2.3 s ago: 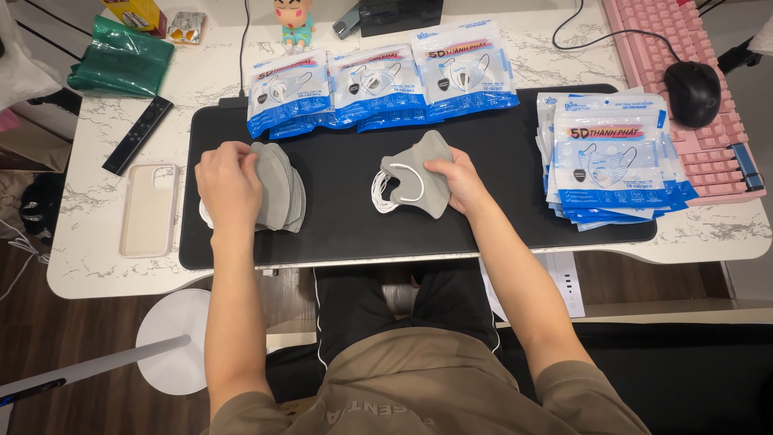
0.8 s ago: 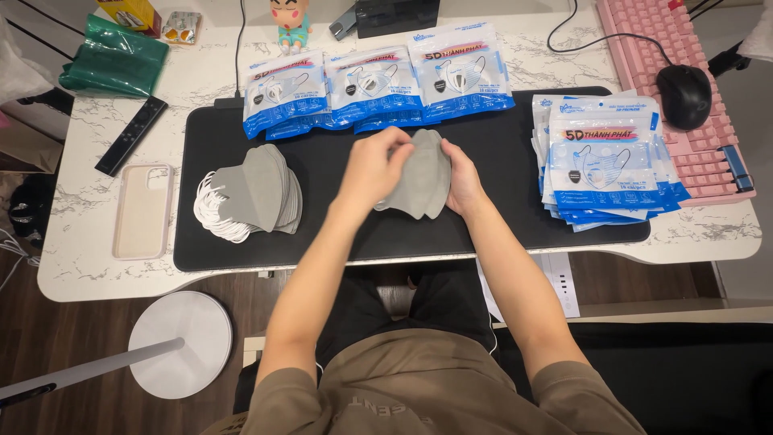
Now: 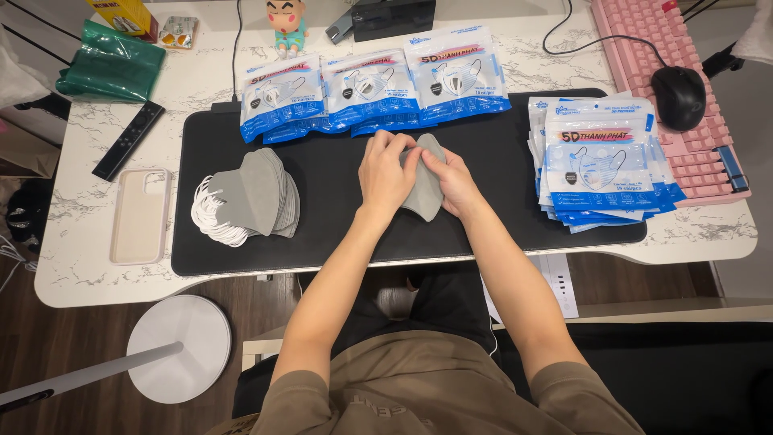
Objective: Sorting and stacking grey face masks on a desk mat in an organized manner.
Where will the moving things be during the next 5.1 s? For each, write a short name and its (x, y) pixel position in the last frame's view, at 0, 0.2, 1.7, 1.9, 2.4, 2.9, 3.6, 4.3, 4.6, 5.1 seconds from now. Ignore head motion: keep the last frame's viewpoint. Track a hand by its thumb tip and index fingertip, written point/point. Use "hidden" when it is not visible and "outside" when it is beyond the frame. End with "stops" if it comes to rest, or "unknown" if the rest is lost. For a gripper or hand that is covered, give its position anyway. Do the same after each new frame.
grey face mask: (250, 195) (250, 195) (250, 195) (250, 195) (250, 195) (250, 195) (250, 195) (258, 190) (289, 187) (415, 179)
left hand: (418, 150)/(414, 147) (412, 149)/(413, 145) (438, 134)/(418, 152) (416, 136)/(392, 134) (253, 161)/(242, 155) (251, 162)/(244, 161) (247, 167)/(240, 160) (245, 167)/(239, 164) (278, 159)/(275, 154) (415, 147)/(415, 142)
right hand: (421, 147)/(416, 153) (419, 148)/(414, 155) (415, 153)/(410, 159) (419, 153)/(415, 158) (416, 151)/(412, 157) (417, 152)/(413, 158) (418, 151)/(414, 158) (417, 151)/(413, 155) (417, 149)/(412, 152) (437, 134)/(416, 147)

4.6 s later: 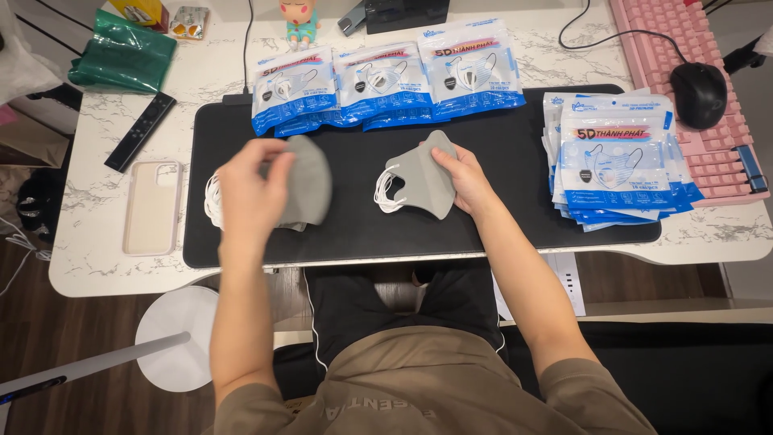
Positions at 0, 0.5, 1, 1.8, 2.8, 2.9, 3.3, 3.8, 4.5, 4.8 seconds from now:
bundle of grey face masks: (422, 176) (437, 177) (437, 179) (417, 173) (406, 185) (410, 185) (428, 189) (423, 180) (440, 173) (433, 171)
grey face mask: (302, 181) (427, 175) (436, 177) hidden hidden hidden hidden hidden hidden hidden
blue and white mask pouch: (612, 157) (612, 157) (612, 157) (612, 157) (492, 141) (437, 153) (376, 157) (359, 154) (354, 159) (374, 154)
left hand: (291, 153)/(287, 148) (427, 143)/(427, 138) (432, 143)/(429, 140) (532, 141)/(525, 127) (491, 94)/(485, 91) (446, 108)/(440, 104) (416, 129)/(410, 114) (387, 180)/(392, 163) (383, 175)/(397, 171) (410, 186)/(417, 169)
right hand: (429, 145)/(423, 148) (450, 130)/(428, 143) (446, 135)/(430, 147) (413, 153)/(420, 144) (459, 142)/(448, 120) (448, 147)/(439, 127) (422, 157)/(419, 149) (419, 158)/(422, 156) (442, 162)/(452, 158) (433, 161)/(444, 151)

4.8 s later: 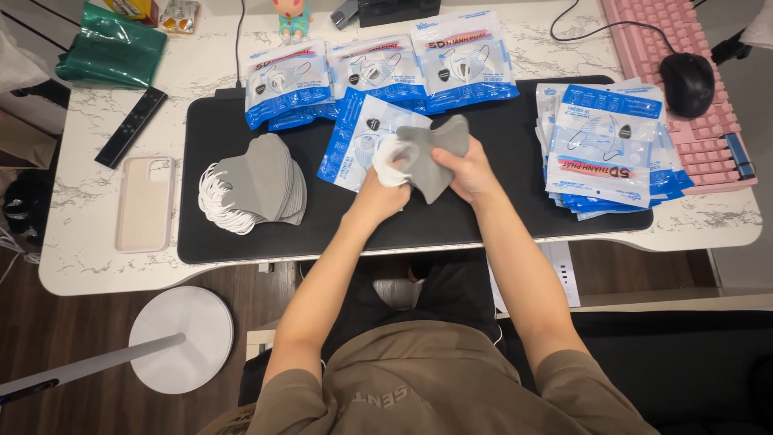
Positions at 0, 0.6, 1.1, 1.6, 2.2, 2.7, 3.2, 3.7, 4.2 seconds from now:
bundle of grey face masks: (428, 160) (441, 156) (440, 152) (446, 150) (453, 144) (454, 146) hidden hidden hidden
blue and white mask pouch: (368, 143) (377, 145) (388, 124) (387, 120) (402, 128) (399, 136) (400, 137) (410, 138) (424, 157)
left hand: (405, 175)/(411, 159) (417, 159)/(423, 133) (403, 144)/(405, 140) (425, 152)/(428, 150) (436, 162)/(437, 160) (436, 163)/(440, 162) (437, 165)/(439, 165) (450, 183)/(448, 184) (419, 185)/(424, 149)
right hand: (428, 150)/(438, 139) (420, 143)/(432, 138) (426, 139)/(441, 139) (422, 144)/(434, 141) (421, 144)/(436, 152) (427, 146)/(438, 163) (427, 150)/(433, 162) (429, 152)/(434, 154) (452, 155)/(443, 145)

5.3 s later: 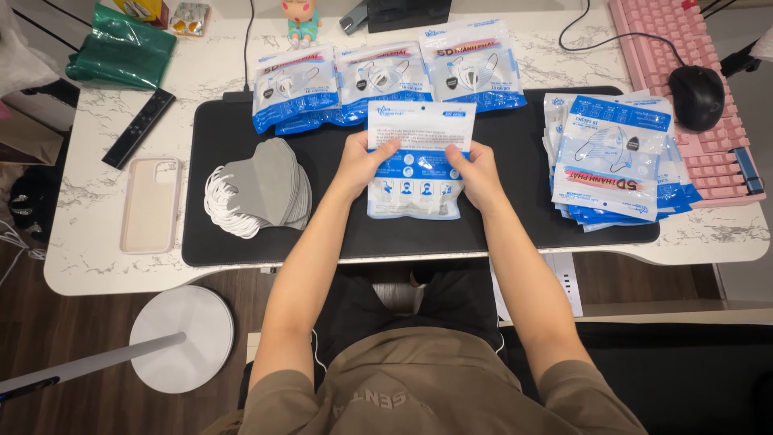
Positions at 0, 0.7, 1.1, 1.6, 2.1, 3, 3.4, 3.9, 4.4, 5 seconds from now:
blue and white mask pouch: (418, 160) (407, 170) (411, 175) (410, 178) (408, 178) (408, 184) (407, 187) (411, 189) (439, 145) (362, 49)
left hand: (405, 140)/(402, 140) (382, 132)/(380, 124) (375, 133)/(378, 128) (377, 135)/(379, 136) (383, 138)/(389, 140) (390, 141)/(396, 145) (392, 142)/(398, 145) (400, 147)/(403, 155) (412, 182)/(404, 133) (348, 85)/(361, 52)
right hand: (433, 144)/(434, 145) (434, 131)/(436, 128) (439, 130)/(441, 131) (439, 134)/(444, 140) (426, 143)/(430, 124) (412, 142)/(415, 143) (411, 144)/(414, 141) (410, 146)/(410, 151) (494, 114)/(485, 114) (460, 117)/(469, 97)

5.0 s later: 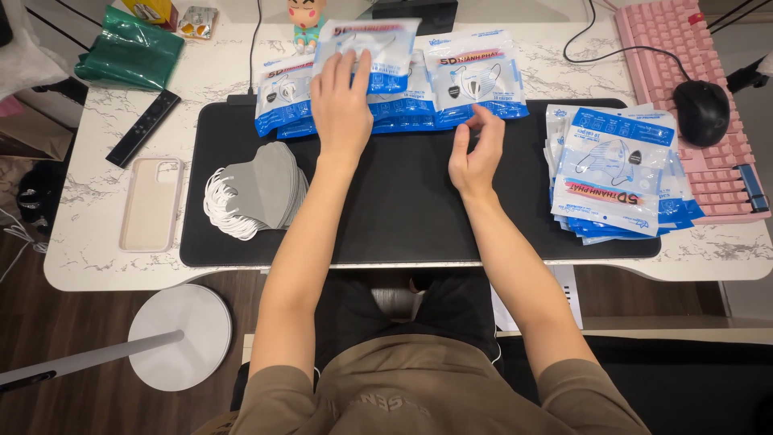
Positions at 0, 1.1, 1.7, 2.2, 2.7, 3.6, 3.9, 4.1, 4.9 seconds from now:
blue and white mask pouch: (367, 57) (367, 80) stops
grey face mask: (262, 187) (262, 187) (263, 188) (404, 202) (425, 197) stops
grey face mask: hidden hidden hidden (260, 189) (260, 189) (260, 189) (260, 189) (260, 189) (279, 185)
left hand: (352, 92)/(366, 60) (269, 165)/(256, 148) (256, 163)/(251, 158) (401, 176)/(399, 170) (427, 175)/(425, 164) (363, 187)/(365, 181) (304, 169)/(308, 162) (273, 168)/(260, 153) (270, 162)/(267, 165)
right hand: (463, 126)/(473, 107) (426, 162)/(423, 152) (444, 177)/(433, 165) (435, 180)/(413, 173) (418, 186)/(417, 185) (429, 186)/(427, 177) stops

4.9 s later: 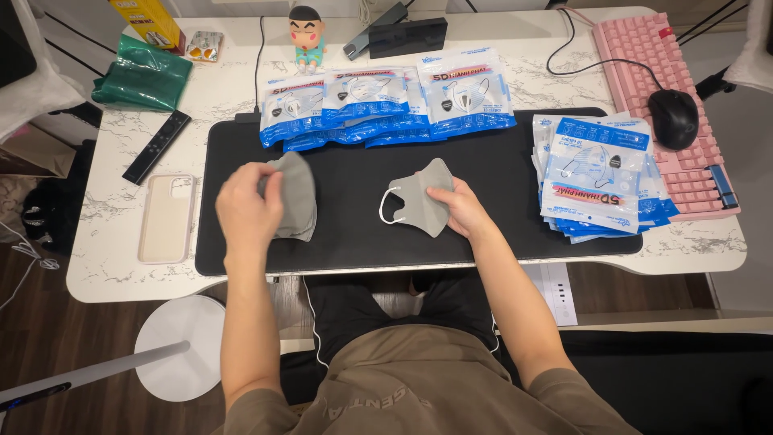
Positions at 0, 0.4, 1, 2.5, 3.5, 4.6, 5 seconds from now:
grey face mask: (422, 198) (436, 200) (430, 203) (421, 201) (421, 201) (437, 201) (429, 203)
grey face mask: (287, 193) (412, 199) (428, 202) (421, 201) (421, 202) (437, 202) hidden
grey face mask: hidden (274, 197) (274, 197) (274, 197) (274, 197) (410, 199) (428, 202)
left hand: (278, 173)/(276, 176) (409, 178)/(406, 175) (423, 177)/(417, 178) (273, 170)/(270, 167) (271, 173)/(267, 171) (405, 180)/(401, 167) (423, 182)/(421, 172)
right hand: (424, 187)/(419, 177) (442, 168)/(424, 170) (424, 189)/(421, 182) (420, 188)/(418, 182) (421, 187)/(419, 182) (438, 168)/(424, 174) (424, 189)/(421, 181)

